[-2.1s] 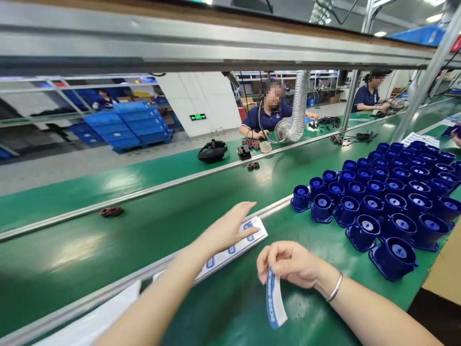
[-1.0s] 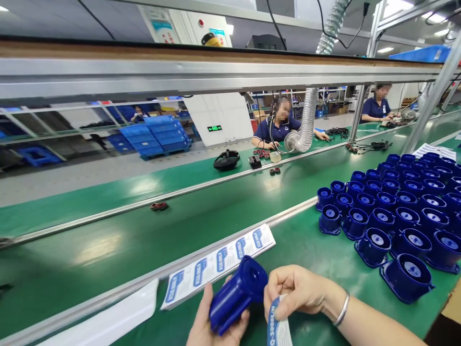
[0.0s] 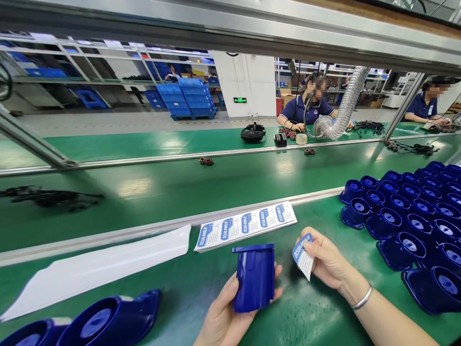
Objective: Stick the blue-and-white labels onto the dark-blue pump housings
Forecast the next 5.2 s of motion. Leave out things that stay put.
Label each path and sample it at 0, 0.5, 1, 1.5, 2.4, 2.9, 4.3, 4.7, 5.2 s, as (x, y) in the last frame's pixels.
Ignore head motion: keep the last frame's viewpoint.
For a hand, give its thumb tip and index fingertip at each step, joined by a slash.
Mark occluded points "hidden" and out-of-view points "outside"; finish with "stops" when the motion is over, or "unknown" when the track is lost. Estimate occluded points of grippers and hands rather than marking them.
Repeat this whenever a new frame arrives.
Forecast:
blue-and-white label: (304, 256) (303, 247) (301, 256) (305, 256) (293, 269) (293, 268) (293, 269) (293, 269) (289, 275)
dark-blue pump housing: (254, 277) (258, 272) (257, 267) (257, 273) (266, 270) (266, 268) (267, 266) (268, 265) (267, 270)
left hand: (239, 277)/(258, 255) (248, 260)/(270, 256) (253, 262)/(267, 252) (251, 265)/(270, 256) (271, 272)/(261, 246) (272, 270)/(262, 247) (282, 279)/(264, 246) (282, 280)/(262, 245) (272, 265)/(261, 248)
right hand: (304, 247)/(306, 244) (299, 245)/(302, 242) (295, 261)/(303, 249) (298, 259)/(306, 248) (285, 274)/(296, 265) (285, 272)/(296, 264) (285, 271)/(295, 265) (285, 271)/(295, 265) (281, 276)/(291, 272)

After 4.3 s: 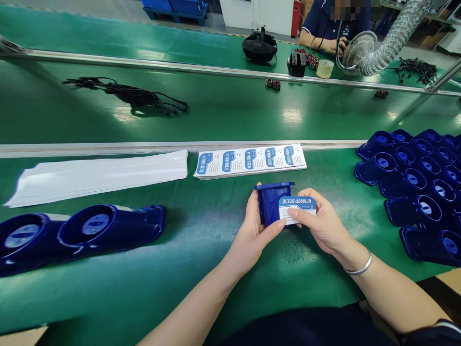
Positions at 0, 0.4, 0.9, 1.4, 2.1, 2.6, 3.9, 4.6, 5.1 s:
blue-and-white label: (297, 210) (297, 209) (291, 214) (297, 205) (285, 210) (287, 215) (285, 233) (291, 254) (290, 250)
dark-blue pump housing: (274, 203) (274, 202) (272, 207) (275, 203) (270, 206) (272, 207) (288, 228) (293, 246) (292, 240)
left hand: (284, 217)/(265, 184) (284, 217)/(263, 183) (274, 202)/(262, 185) (289, 221)/(265, 184) (274, 206)/(259, 186) (275, 212)/(273, 199) (277, 210)/(303, 220) (289, 223)/(299, 230) (299, 231)/(300, 220)
right hand: (289, 211)/(299, 207) (289, 211)/(298, 206) (285, 214)/(293, 212) (293, 205)/(296, 203) (294, 206)/(299, 206) (304, 204)/(315, 223) (314, 203)/(287, 188) (312, 228)/(283, 214) (295, 220)/(288, 192)

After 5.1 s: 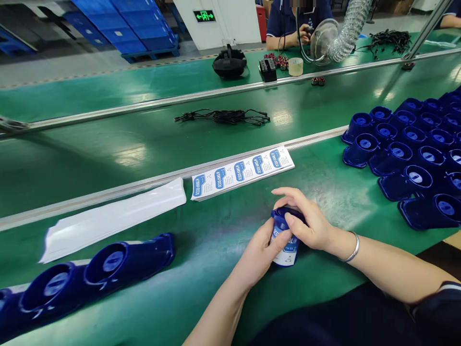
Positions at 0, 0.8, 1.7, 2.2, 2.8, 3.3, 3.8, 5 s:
blue-and-white label: (285, 247) (287, 237) (286, 233) (286, 232) (288, 230) (286, 229) (291, 227) (287, 221)
dark-blue pump housing: (286, 237) (288, 230) (287, 227) (288, 226) (290, 223) (288, 222) (292, 221) (290, 216)
left hand: (291, 228)/(295, 217) (279, 214)/(288, 211) (294, 222)/(292, 212) (277, 215)/(284, 211) (293, 221)/(290, 208) (305, 232)/(288, 209) (279, 214)/(287, 210) (305, 234)/(282, 201)
right hand: (285, 219)/(273, 195) (289, 207)/(283, 180) (285, 205)/(286, 173) (289, 203)/(288, 172) (288, 202)/(289, 171) (287, 201)/(294, 168) (294, 196)/(293, 168) (291, 189)/(295, 167)

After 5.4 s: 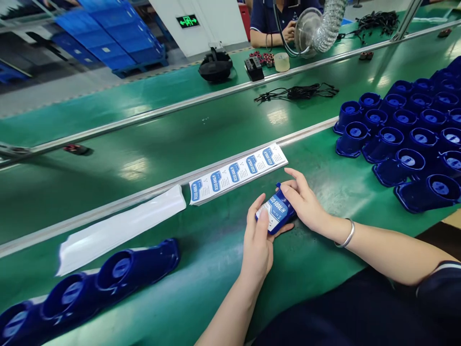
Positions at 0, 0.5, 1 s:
left hand: (268, 208)/(265, 197) (286, 217)/(265, 199) (290, 229)/(270, 194)
right hand: (281, 188)/(284, 171) (280, 191)/(279, 174) (287, 178)/(284, 168)

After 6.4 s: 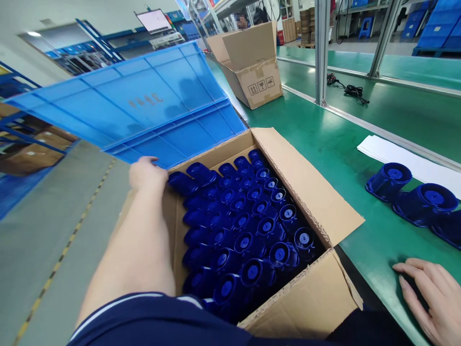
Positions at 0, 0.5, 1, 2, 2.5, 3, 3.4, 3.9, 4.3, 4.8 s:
dark-blue pump housing: (388, 182) (388, 182) (383, 170) (216, 147) (214, 161) (209, 160) (211, 159) (218, 162) stops
dark-blue pump housing: (424, 205) (424, 205) (423, 197) (233, 137) (230, 154) (232, 155) stops
dark-blue pump housing: (449, 228) (449, 228) (449, 228) (449, 228) (449, 228) (449, 228) (449, 228) (449, 228) outside (240, 127)
right hand: (399, 290)/(394, 270) (400, 276)/(388, 268) (403, 279)/(392, 278) (401, 284)/(395, 276) (397, 281)/(393, 273) (399, 282)/(393, 273) (397, 282)/(392, 275) (401, 273)/(391, 271) (401, 281)/(392, 279) (397, 280)/(392, 276)

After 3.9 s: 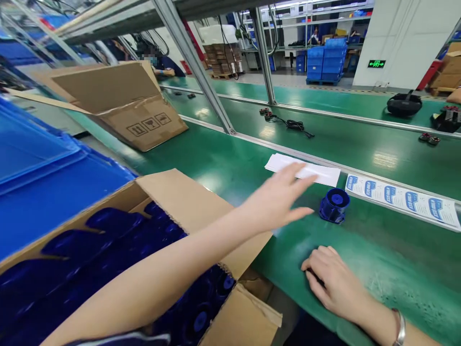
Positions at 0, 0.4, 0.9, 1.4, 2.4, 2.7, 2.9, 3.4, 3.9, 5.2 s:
dark-blue pump housing: (334, 205) (334, 202) (103, 192) (134, 199) (134, 206) (136, 209) stops
left hand: (308, 207)/(314, 177) (330, 209)/(344, 193) (116, 199)/(88, 176) (149, 197)/(140, 190) (167, 212)/(153, 194) (212, 253)/(208, 237) (230, 272)/(224, 249) (227, 268)/(219, 245) (209, 250)/(201, 233) (175, 232)/(161, 223)
right hand: (311, 272)/(304, 275) (312, 279)/(307, 282) (309, 281)/(306, 278) (308, 279)/(306, 275) (311, 282)/(309, 276) (314, 284)/(313, 276) stops

